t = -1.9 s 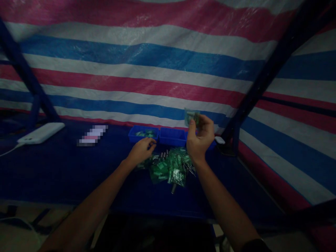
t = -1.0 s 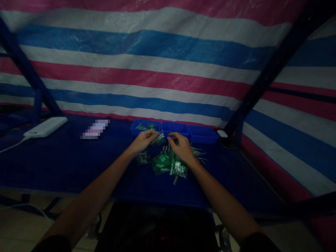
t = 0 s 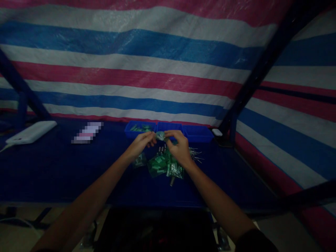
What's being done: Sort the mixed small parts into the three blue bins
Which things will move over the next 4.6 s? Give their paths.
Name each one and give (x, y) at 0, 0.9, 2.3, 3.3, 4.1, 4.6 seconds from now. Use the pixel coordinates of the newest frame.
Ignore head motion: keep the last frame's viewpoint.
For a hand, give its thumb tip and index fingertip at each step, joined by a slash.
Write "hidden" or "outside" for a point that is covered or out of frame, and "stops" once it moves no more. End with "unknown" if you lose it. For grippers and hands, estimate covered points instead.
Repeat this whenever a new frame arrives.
small clear bag of green parts: (161, 136) (147, 128) hidden hidden hidden hidden
small clear bag of green parts: (140, 161) (140, 161) (157, 136) (144, 127) hidden hidden
small clear bag of green parts: (175, 169) (175, 169) (175, 169) (175, 169) (182, 132) (195, 142)
left hand: (155, 133)/(158, 139) (142, 143)/(139, 143) (157, 135)/(156, 136) (159, 148)/(160, 146) (156, 149)/(156, 148) (165, 153)/(167, 146)
right hand: (167, 139)/(164, 138) (165, 138)/(165, 139) (164, 143)/(157, 139) (168, 139)/(167, 130) (187, 132)/(187, 129) (200, 138)/(200, 135)

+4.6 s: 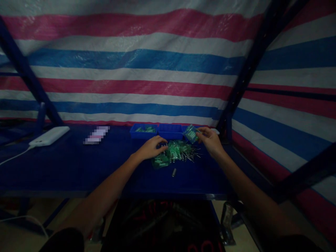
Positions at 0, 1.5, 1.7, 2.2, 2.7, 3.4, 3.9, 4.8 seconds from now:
small clear bag of green parts: (191, 134) (202, 158) stops
small clear bag of green parts: hidden (189, 135) (188, 136) (184, 136) (171, 122) (160, 132) (163, 132) (165, 131)
small clear bag of green parts: hidden hidden hidden (162, 134) (162, 143) (154, 149) (154, 149) hidden
left hand: (167, 147)/(168, 142) (173, 156)/(174, 148) (172, 147)/(172, 148) (158, 130)/(159, 131) (163, 135)/(164, 134) (160, 133)/(156, 131) (157, 134)/(160, 134) (163, 138)/(163, 134)
right hand: (196, 132)/(197, 130) (194, 133)/(195, 132) (192, 134)/(192, 133) (187, 133)/(185, 131) (175, 120)/(173, 119) (164, 132)/(165, 127) (165, 131)/(168, 125) (164, 130)/(163, 135)

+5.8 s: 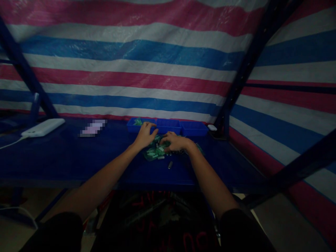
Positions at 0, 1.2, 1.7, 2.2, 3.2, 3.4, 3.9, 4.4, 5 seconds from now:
small clear bag of green parts: (162, 149) (164, 124) hidden hidden hidden hidden hidden hidden hidden
small clear bag of green parts: (151, 153) (151, 153) (151, 153) (151, 153) (163, 131) (162, 131) (160, 126) (159, 126) (151, 121)
left hand: (157, 129)/(157, 126) (160, 131)/(163, 124) unknown
right hand: (165, 151)/(160, 146) (165, 126)/(164, 128) (160, 127)/(160, 128) (161, 126)/(161, 129) (167, 130)/(165, 128) (166, 132)/(163, 132) (163, 121)/(159, 129) (166, 128)/(161, 127) (164, 126)/(162, 119)

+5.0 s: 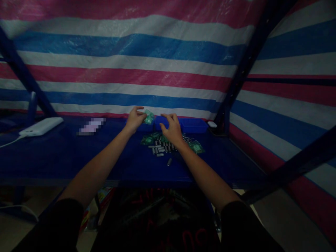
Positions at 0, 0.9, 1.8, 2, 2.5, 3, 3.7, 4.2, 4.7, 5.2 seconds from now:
short metal cylinder: hidden hidden (162, 127) (161, 127) (157, 128) (183, 113) hidden hidden hidden hidden
short metal cylinder: (169, 162) (169, 162) (169, 162) (169, 162) (169, 162) hidden hidden (157, 127) (157, 126) (179, 107)
left hand: (146, 116)/(145, 109) (147, 120)/(149, 118) (159, 129)/(161, 124) (161, 130)/(161, 127) (155, 123)/(155, 131) (177, 164)/(169, 157) (165, 139)/(163, 141) (157, 128)/(157, 132) (157, 128)/(155, 133) (156, 140)/(154, 141)
right hand: (162, 123)/(161, 116) (156, 130)/(156, 131) (162, 124)/(161, 124) (161, 123)/(162, 125) (158, 130)/(156, 127) (182, 114)/(186, 108) (168, 124)/(168, 125) (159, 129)/(158, 128) (159, 129)/(158, 127) (180, 112)/(178, 106)

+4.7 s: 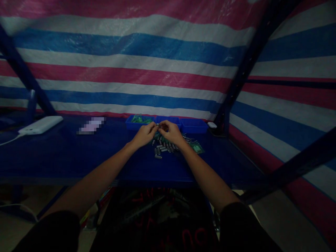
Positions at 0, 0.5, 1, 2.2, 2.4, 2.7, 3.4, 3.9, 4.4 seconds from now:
short metal cylinder: (158, 126) (181, 108) hidden hidden hidden hidden hidden hidden hidden
left hand: (158, 127)/(156, 133) (157, 140)/(155, 141) (157, 133)/(156, 136) (157, 140)/(160, 139) (156, 140)/(159, 138) (157, 131)/(158, 133) (160, 138)/(164, 143) (161, 131)/(161, 130) (160, 128)/(160, 136)
right hand: (159, 129)/(158, 127) (181, 112)/(180, 106) (166, 124)/(165, 122) (171, 119)/(175, 114) (171, 118)/(173, 117) (170, 126)/(169, 125) (164, 136)/(159, 134) (166, 125)/(166, 133) (166, 121)/(163, 122)

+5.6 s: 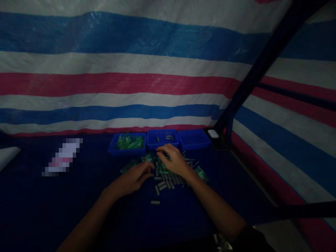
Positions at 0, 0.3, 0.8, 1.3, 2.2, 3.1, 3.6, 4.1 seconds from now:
short metal cylinder: hidden (152, 167) (150, 162) (152, 149) hidden hidden hidden hidden
short metal cylinder: hidden hidden hidden hidden (152, 167) (155, 160) (168, 146) hidden
left hand: (149, 174)/(153, 171) (148, 163)/(148, 157) (147, 164)/(151, 160) (149, 152)/(149, 155) (151, 170)/(152, 162) (153, 163)/(155, 162) (153, 176)/(156, 172) (154, 182)/(154, 180)
right hand: (158, 155)/(155, 153) (154, 170)/(150, 166) (153, 166)/(154, 169) (154, 156)/(156, 157) (156, 170)/(154, 163) (157, 166)/(157, 163) (167, 153)/(167, 146) (162, 159)/(161, 155)

